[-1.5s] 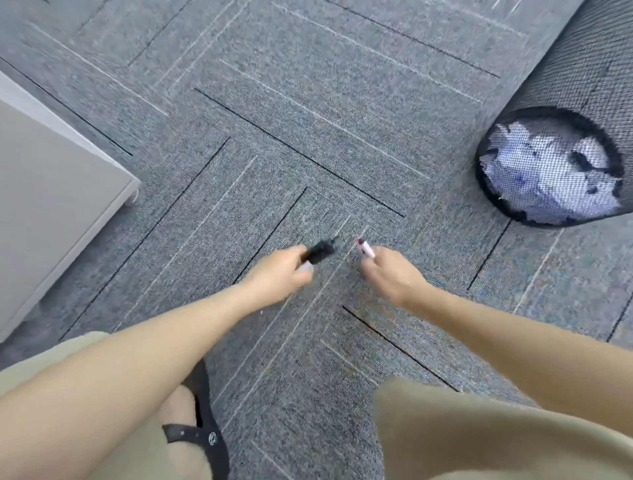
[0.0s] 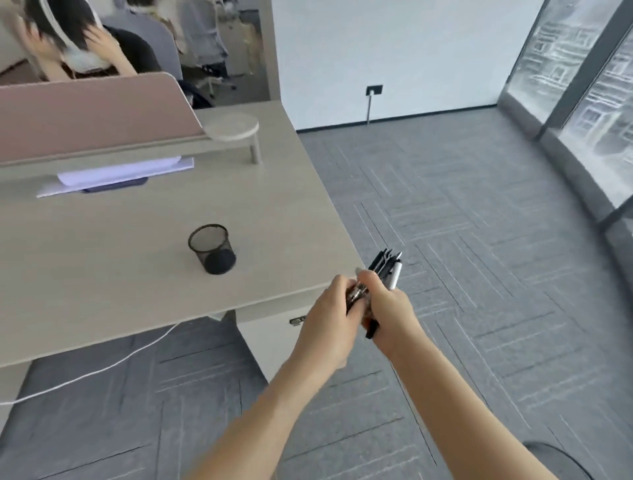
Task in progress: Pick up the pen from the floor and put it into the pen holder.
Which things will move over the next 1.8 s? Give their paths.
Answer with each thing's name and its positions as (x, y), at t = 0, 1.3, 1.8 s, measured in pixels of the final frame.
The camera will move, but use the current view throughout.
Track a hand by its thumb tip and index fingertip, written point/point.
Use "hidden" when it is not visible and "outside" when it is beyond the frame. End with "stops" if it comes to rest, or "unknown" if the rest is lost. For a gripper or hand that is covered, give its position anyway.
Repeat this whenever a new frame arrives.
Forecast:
bunch of pens: (377, 278) (209, 228) (208, 236)
left hand: (366, 292)/(362, 288) (227, 253)/(211, 241) (213, 257)/(206, 242)
right hand: (352, 274)/(361, 292) (200, 234)/(206, 233) (203, 250)/(214, 238)

